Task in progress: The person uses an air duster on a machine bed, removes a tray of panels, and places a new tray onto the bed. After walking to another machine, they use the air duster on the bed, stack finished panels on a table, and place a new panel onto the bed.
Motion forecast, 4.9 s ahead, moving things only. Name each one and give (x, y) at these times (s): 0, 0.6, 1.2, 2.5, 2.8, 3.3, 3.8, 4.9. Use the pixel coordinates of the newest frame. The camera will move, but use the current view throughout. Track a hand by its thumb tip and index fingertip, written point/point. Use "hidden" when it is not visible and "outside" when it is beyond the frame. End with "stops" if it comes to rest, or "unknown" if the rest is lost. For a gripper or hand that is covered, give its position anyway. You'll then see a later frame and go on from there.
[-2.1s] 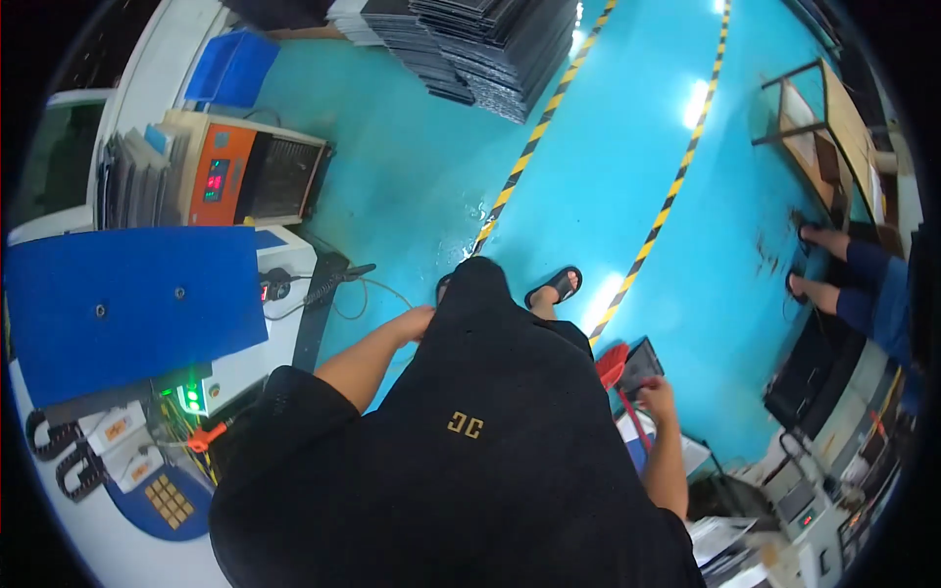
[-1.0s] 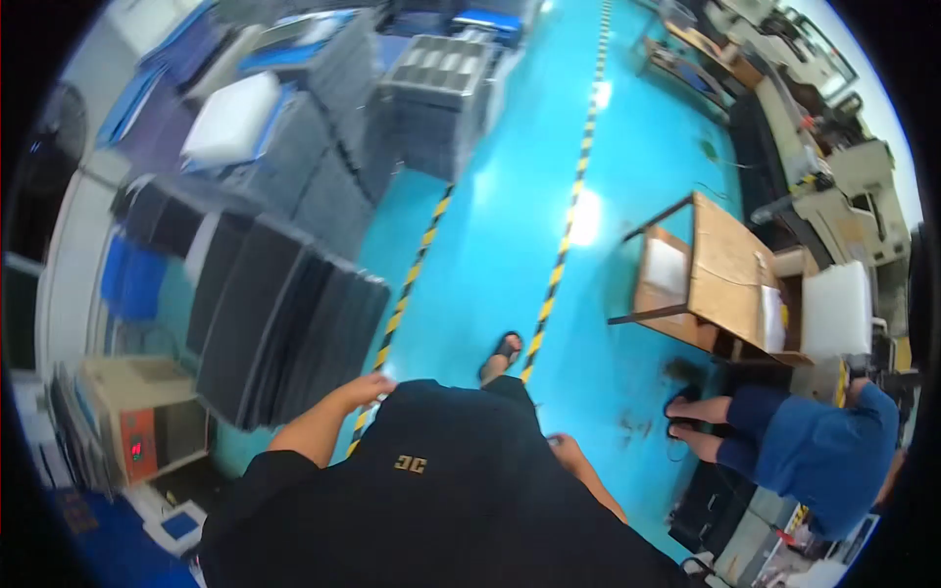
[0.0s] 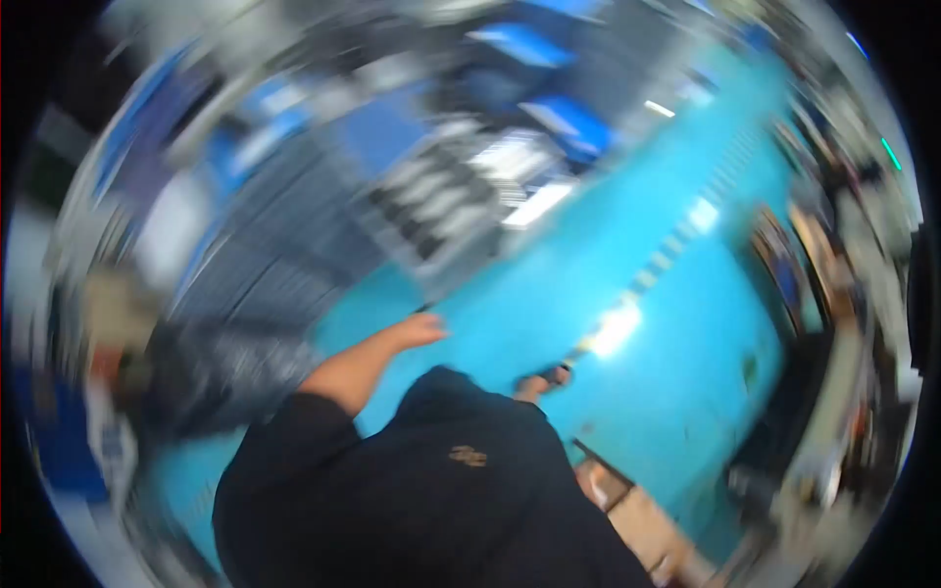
left hand: (437, 340)/(434, 336) (589, 269)/(581, 273) (677, 160)/(669, 162) (724, 104)/(723, 106) (743, 122)/(738, 124) (745, 115)/(741, 116) (754, 116)/(751, 117) (760, 133)/(756, 132)
right hand: (561, 468)/(561, 471) (684, 358)/(683, 352) (697, 308)/(695, 309) (763, 199)/(761, 201) (779, 195)/(777, 197) (777, 175)/(774, 177) (776, 157)/(774, 161) (757, 157)/(752, 157)

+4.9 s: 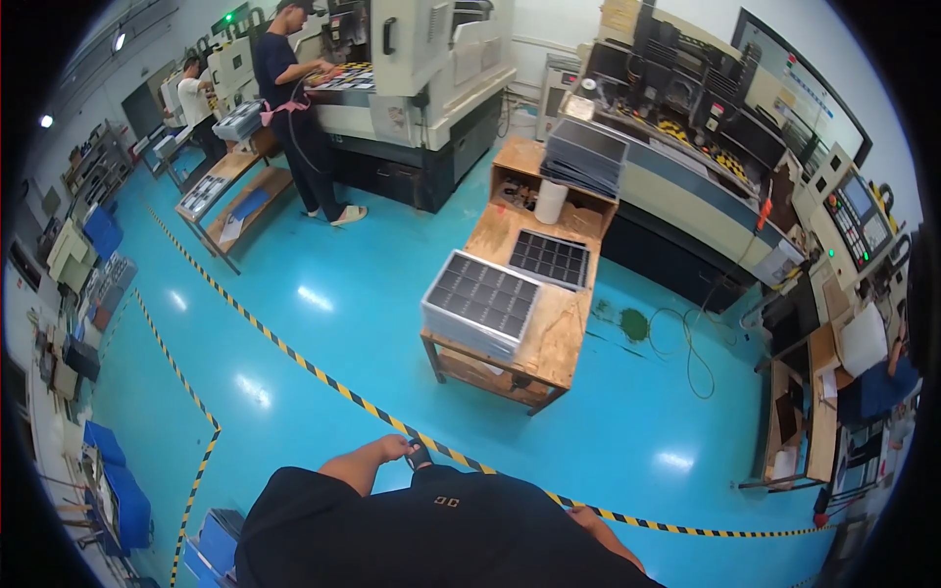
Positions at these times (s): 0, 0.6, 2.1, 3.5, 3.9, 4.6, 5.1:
left hand: (411, 450)/(407, 454) (537, 451)/(529, 443) (630, 246)/(627, 253) (616, 172)/(610, 153) (616, 167)/(611, 152) (605, 162)/(601, 150) (598, 159)/(585, 147)
right hand: (563, 507)/(563, 512) (583, 566)/(579, 569) (753, 242)/(762, 241) (756, 203)/(755, 210) stops

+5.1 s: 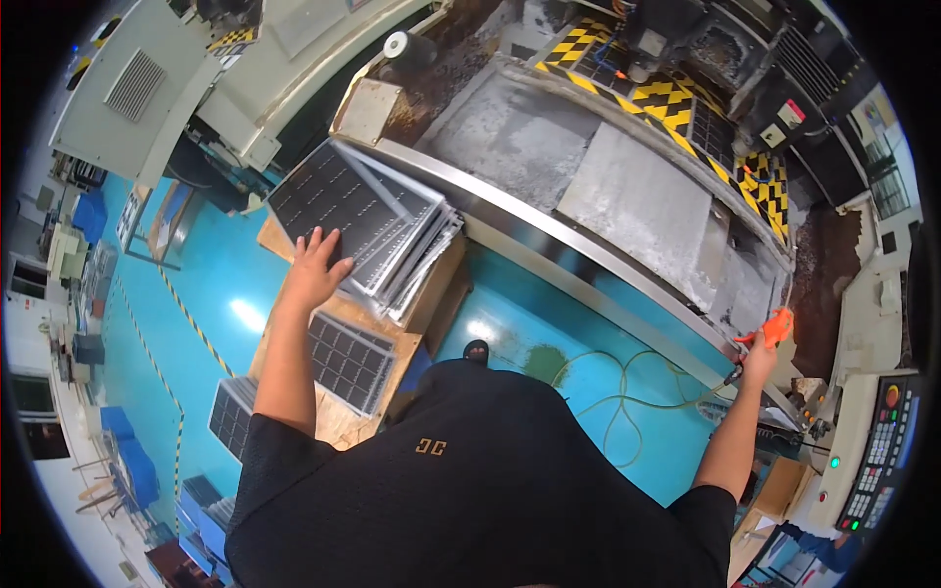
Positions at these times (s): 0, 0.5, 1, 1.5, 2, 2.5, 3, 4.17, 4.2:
orange air duster gun: (776, 326) (787, 343) stops
left hand: (350, 263)/(337, 232) (385, 218)/(365, 193) stops
right hand: (762, 327)/(755, 334) (776, 348)/(775, 353) stops

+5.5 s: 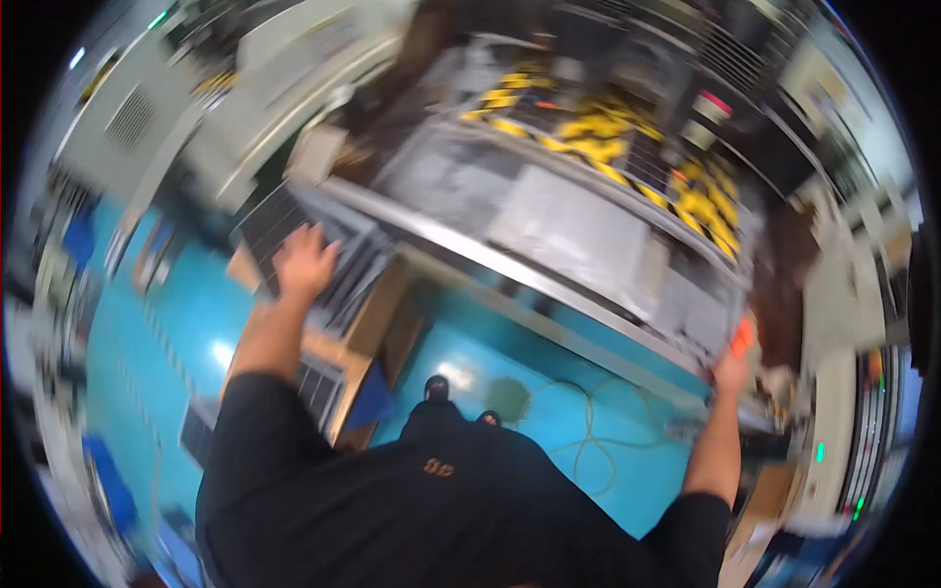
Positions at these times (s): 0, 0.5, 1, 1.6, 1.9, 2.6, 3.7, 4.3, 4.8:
orange air duster gun: (741, 338) (583, 355) (577, 416) (661, 449) (569, 489) (602, 434) (727, 318) stops
right hand: (729, 348)/(728, 356) (578, 381)/(590, 363) (571, 435)/(565, 409) (635, 444)/(628, 452) (559, 493)/(570, 508) (594, 449)/(605, 457) (716, 324)/(714, 337) stops

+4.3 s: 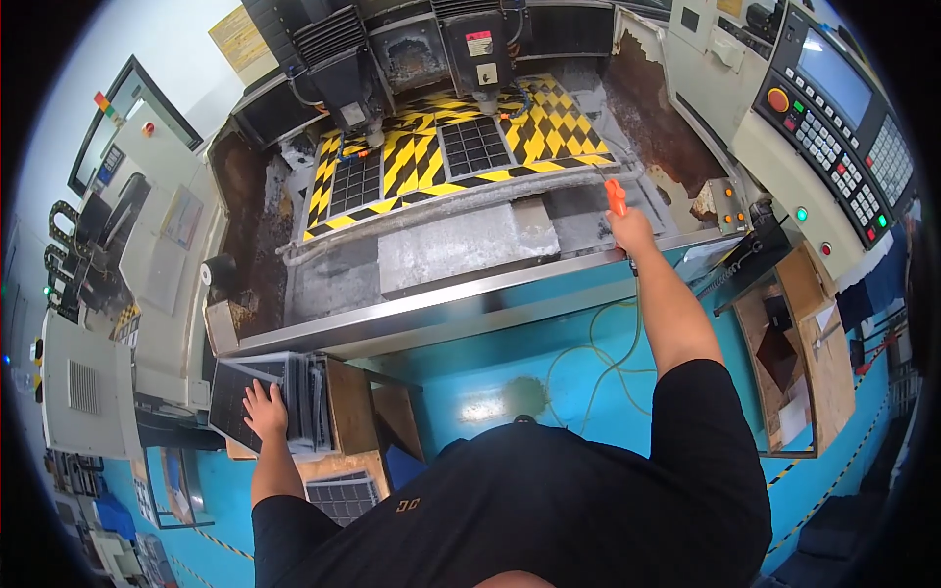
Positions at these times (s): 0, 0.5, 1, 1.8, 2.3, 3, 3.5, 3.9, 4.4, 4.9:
orange air duster gun: (615, 197) (614, 199) (616, 199) (619, 199) (630, 195) (373, 367) (337, 178) (340, 194) (487, 196) (546, 202)
right hand: (607, 211)/(617, 222) (608, 213)/(616, 223) (610, 212)/(617, 225) (612, 212)/(618, 222) (612, 199)/(613, 210) (374, 384)/(388, 359) (338, 195)/(360, 189) (349, 206)/(362, 190) (498, 209)/(514, 193) (539, 216)/(556, 221)

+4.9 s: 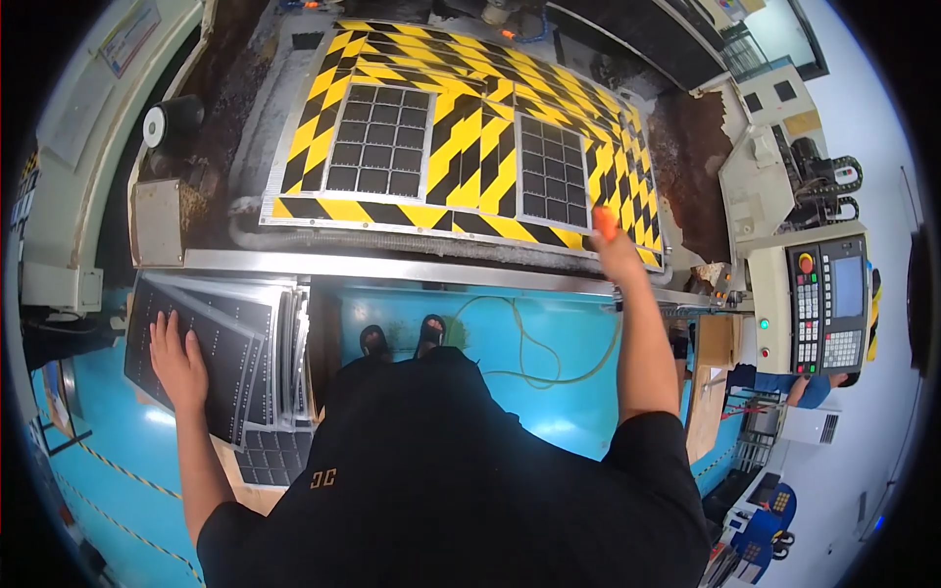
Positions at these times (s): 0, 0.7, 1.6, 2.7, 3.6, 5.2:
orange air duster gun: (604, 223) (566, 178) (491, 214) (411, 163) (471, 240) (428, 210)
right hand: (595, 234)/(602, 243) (561, 189)/(579, 191) (494, 216)/(509, 209) (415, 166)/(429, 169) (473, 265)/(494, 250) (434, 229)/(450, 218)

